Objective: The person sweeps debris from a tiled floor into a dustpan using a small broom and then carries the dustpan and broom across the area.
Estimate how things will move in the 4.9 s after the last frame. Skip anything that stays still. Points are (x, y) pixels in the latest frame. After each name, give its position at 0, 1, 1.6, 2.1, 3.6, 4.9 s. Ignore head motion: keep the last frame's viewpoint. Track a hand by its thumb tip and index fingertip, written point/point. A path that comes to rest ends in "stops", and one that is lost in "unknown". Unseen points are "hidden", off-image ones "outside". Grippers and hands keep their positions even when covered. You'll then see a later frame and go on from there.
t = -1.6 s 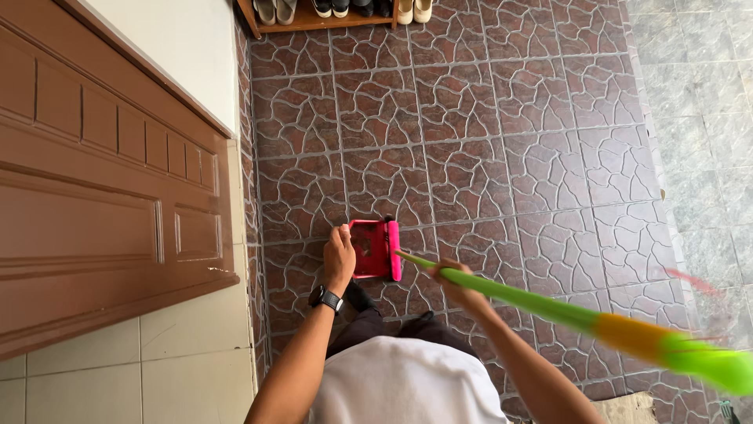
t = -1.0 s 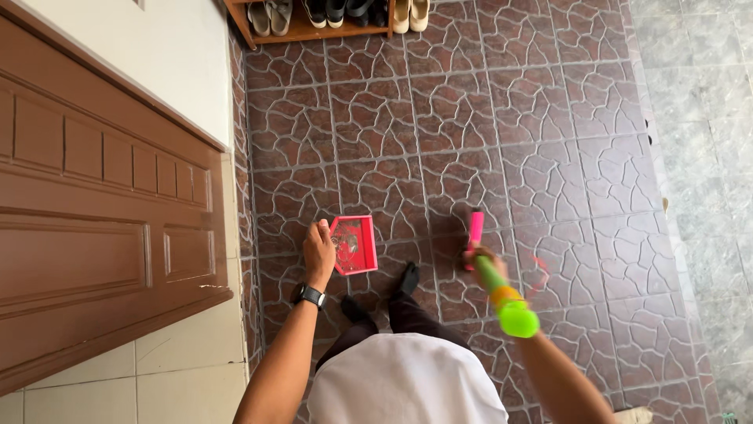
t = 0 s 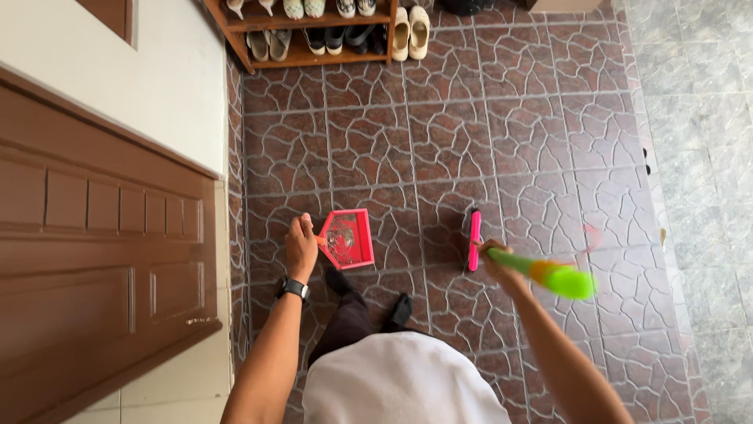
red dustpan with long orange handle: (346, 239) (307, 186) (306, 188) (320, 168) (301, 130) (251, 92)
broom with green handle and pink head: (501, 257) (470, 209) (392, 216) (487, 176) (372, 151) (352, 91)
left hand: (306, 214)/(310, 224) (275, 161)/(279, 174) (283, 163)/(287, 173) (286, 140)/(292, 155) (264, 98)/(268, 114) (207, 57)/(212, 72)
right hand: (476, 246)/(476, 248) (445, 201)/(447, 208) (363, 215)/(363, 214) (462, 173)/(466, 177) (351, 148)/(351, 148) (330, 98)/(329, 98)

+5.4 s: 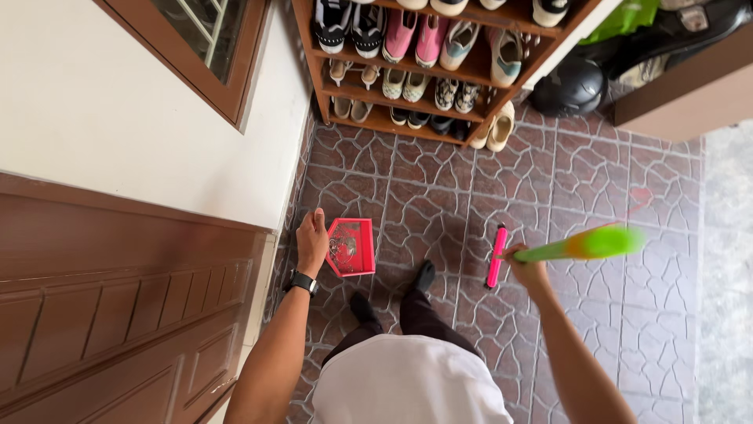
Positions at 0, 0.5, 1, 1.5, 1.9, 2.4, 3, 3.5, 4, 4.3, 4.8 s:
red dustpan with long orange handle: (348, 247) (363, 227) (376, 200) (377, 188) (363, 179) (348, 166) (353, 159) (354, 155) (344, 159) (340, 157) (313, 180)
broom with green handle and pink head: (528, 256) (426, 248) (524, 201) (458, 195) (450, 185) (462, 154) (453, 116) (440, 103) (443, 104) (456, 74) (393, 140)
left hand: (319, 210)/(321, 225) (331, 186)/(332, 200) (323, 177)/(327, 191) (334, 161)/(337, 171) (335, 153)/(338, 162) (316, 151)/(322, 161) (312, 155)/(317, 163) (312, 163)/(321, 172) (308, 168)/(316, 175) (302, 175)/(311, 181) (272, 194)/(285, 200)
right hand: (503, 254)/(503, 254) (407, 242)/(409, 243) (500, 203)/(499, 204) (448, 190)/(441, 186) (430, 190)/(425, 189) (444, 140)/(441, 147) (430, 124)/(429, 124) (422, 104)/(420, 105) (425, 114)/(422, 112) (432, 79)/(434, 85) (378, 147)/(374, 143)

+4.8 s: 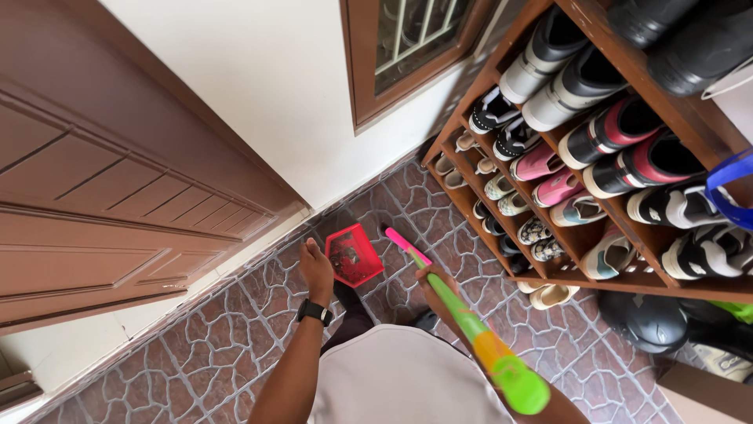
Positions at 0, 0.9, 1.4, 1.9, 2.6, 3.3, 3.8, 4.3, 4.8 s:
red dustpan with long orange handle: (351, 256) (325, 238) (320, 249) (329, 267) (317, 320) (272, 375) (266, 383) (253, 396) (251, 401)
broom with green handle and pink head: (439, 286) (417, 237) (436, 250) (473, 248) (431, 278) (382, 331) (402, 311) (409, 304) (388, 306)
left hand: (310, 239)/(316, 249) (284, 231)/(293, 238) (277, 237)/(283, 243) (278, 272)/(281, 276) (257, 335)/(264, 339) (217, 385)/(226, 384) (208, 396)/(217, 395) (191, 418)/(202, 420) outside
right hand: (422, 278)/(422, 273) (403, 227)/(403, 228) (415, 246)/(415, 245) (451, 235)/(454, 239) (408, 279)/(406, 274) (359, 323)/(361, 320) (381, 306)/(382, 307) (389, 288)/(390, 299) (364, 303)/(364, 307)

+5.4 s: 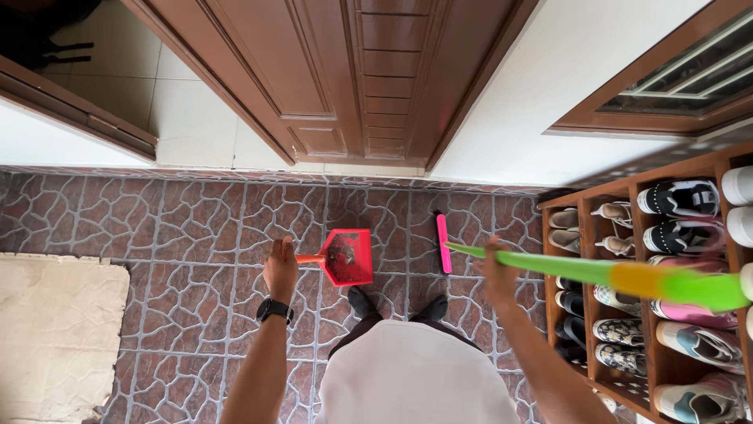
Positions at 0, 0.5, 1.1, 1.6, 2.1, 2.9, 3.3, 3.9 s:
red dustpan with long orange handle: (345, 257) (341, 260) (393, 249) (501, 223) (520, 220) (487, 204) (479, 200) (469, 223)
broom with green handle and pink head: (505, 258) (479, 262) (628, 311) (612, 301) (633, 357) (515, 374) (504, 387) (507, 369)
left hand: (288, 240)/(289, 246) (291, 239)/(290, 244) (370, 217)/(365, 224) (466, 191)/(459, 196) (494, 186)/(481, 190) (480, 176)/(468, 179) (473, 175)/(462, 176) (461, 171)/(448, 175)
right hand: (493, 240)/(487, 249) (464, 247)/(457, 255) (620, 290)/(607, 295) (602, 276)/(589, 280) (630, 333)/(615, 335) (523, 354)/(513, 352) (524, 377)/(506, 368) (520, 347)/(500, 344)

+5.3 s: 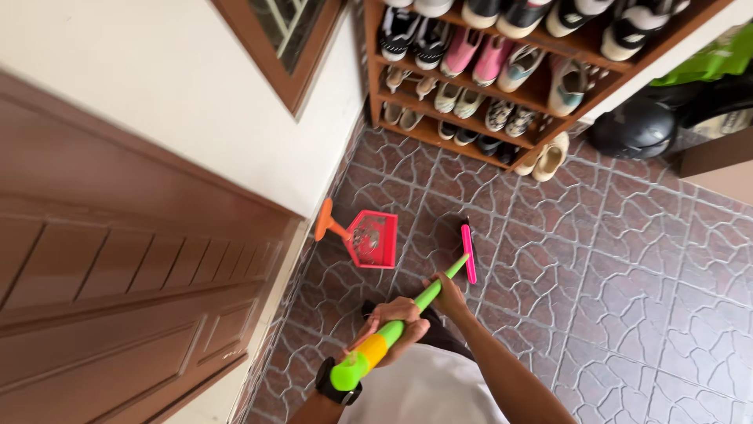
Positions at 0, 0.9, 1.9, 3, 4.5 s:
red dustpan with long orange handle: (368, 238) (368, 238) (368, 238) (368, 238) (363, 278)
broom with green handle and pink head: (426, 297) (458, 302) (459, 297) (424, 292) (496, 360)
left hand: (426, 322)/(410, 326) (446, 340)/(433, 340) (455, 340)/(440, 338) (431, 336)/(416, 338) (313, 263)/(316, 266)
right hand: (421, 281)/(430, 274) (454, 286)/(464, 282) (455, 284)/(455, 271) (424, 264)/(417, 266) (481, 348)/(485, 346)

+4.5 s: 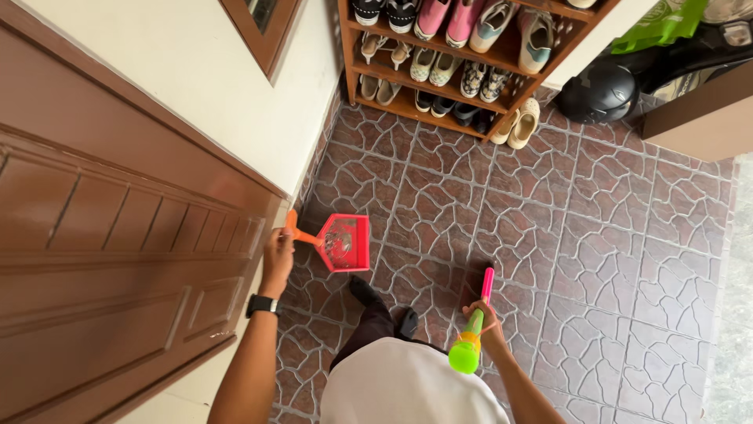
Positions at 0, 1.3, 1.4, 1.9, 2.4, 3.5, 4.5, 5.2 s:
red dustpan with long orange handle: (341, 243) (301, 344) (301, 344) (301, 344) (310, 295) (325, 332) (380, 323) (380, 323)
broom with green handle and pink head: (476, 319) (404, 408) (400, 404) (333, 371) (416, 294) (396, 244) (396, 206) (421, 207)
left hand: (289, 230)/(293, 234) outside outside outside (270, 297)/(253, 280) (316, 418)/(316, 418) (435, 347)/(417, 366) (444, 188)/(471, 200)
right hand: (462, 310)/(466, 307) (413, 372)/(416, 367) (408, 368)/(410, 363) (333, 344)/(340, 337) (412, 289)/(413, 280) (385, 248)/(384, 241) (390, 220)/(390, 212) (418, 219)/(412, 210)

